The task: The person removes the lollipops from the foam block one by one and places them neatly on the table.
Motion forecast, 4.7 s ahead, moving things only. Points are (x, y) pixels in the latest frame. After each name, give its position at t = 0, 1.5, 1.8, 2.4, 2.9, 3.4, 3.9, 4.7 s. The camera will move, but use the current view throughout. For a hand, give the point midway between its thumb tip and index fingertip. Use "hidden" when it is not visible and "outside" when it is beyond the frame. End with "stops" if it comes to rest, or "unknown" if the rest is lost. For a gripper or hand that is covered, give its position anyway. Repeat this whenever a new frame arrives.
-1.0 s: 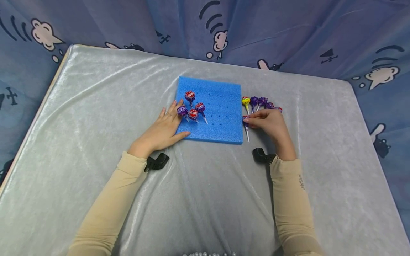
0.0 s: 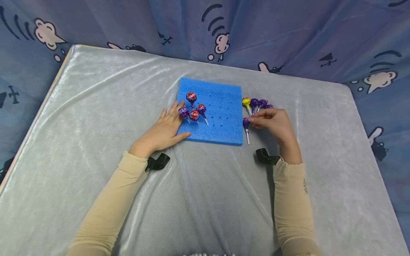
purple lollipop with red top: (202, 112) (202, 112) (202, 111) (206, 109) (211, 107) (224, 112) (248, 116) (255, 124)
right hand: (257, 118) (211, 118) (212, 117) (214, 115) (218, 116) (230, 121) (255, 126) (262, 131)

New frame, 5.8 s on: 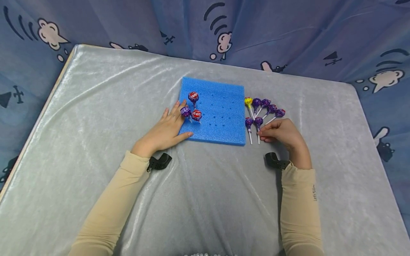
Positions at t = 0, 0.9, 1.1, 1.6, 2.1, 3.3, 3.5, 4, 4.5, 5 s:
purple lollipop with red top: (197, 116) (197, 116) (197, 116) (197, 116) (197, 116) (203, 112) (208, 110) (225, 107) (242, 109) (259, 114)
right hand: (266, 131) (260, 119) (247, 116) (218, 116) (208, 116) (212, 111) (217, 109) (235, 105) (251, 106) (268, 110)

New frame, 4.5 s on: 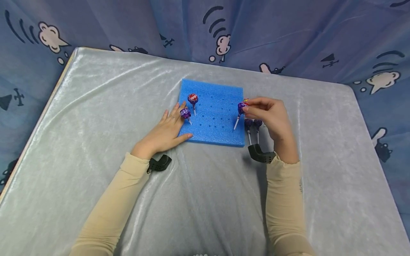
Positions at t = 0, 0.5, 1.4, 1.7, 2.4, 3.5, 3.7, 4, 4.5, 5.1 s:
purple lollipop with red top: (241, 110) (258, 115) (267, 128) stops
right hand: (250, 107) (267, 111) (278, 123) (277, 124) (281, 124) (271, 112) (265, 111) (249, 110) (214, 103) (201, 100)

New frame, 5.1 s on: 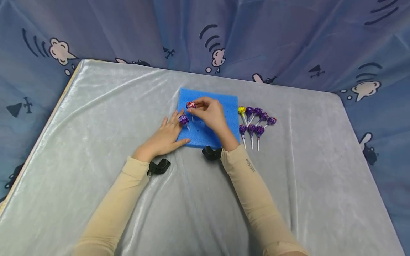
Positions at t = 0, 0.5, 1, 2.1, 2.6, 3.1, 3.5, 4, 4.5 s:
purple lollipop with red top: (191, 107) (200, 105) (232, 111) (280, 113) (284, 121) (276, 126) (273, 127) stops
right hand: (198, 106) (208, 104) (240, 111) (289, 113) (291, 119) (283, 125) (282, 127) (286, 125) (262, 113)

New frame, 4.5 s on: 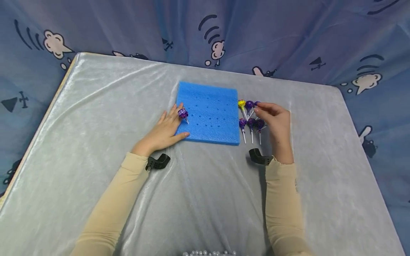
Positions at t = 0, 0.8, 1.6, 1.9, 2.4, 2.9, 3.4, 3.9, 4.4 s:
purple lollipop with white lettering: (184, 115) (184, 115) (187, 112) (197, 109) (218, 108) (238, 107) (265, 112) (270, 126) (268, 126)
right hand: (262, 107) (199, 113) (194, 111) (205, 108) (225, 108) (244, 107) (272, 111) (277, 125) (274, 128)

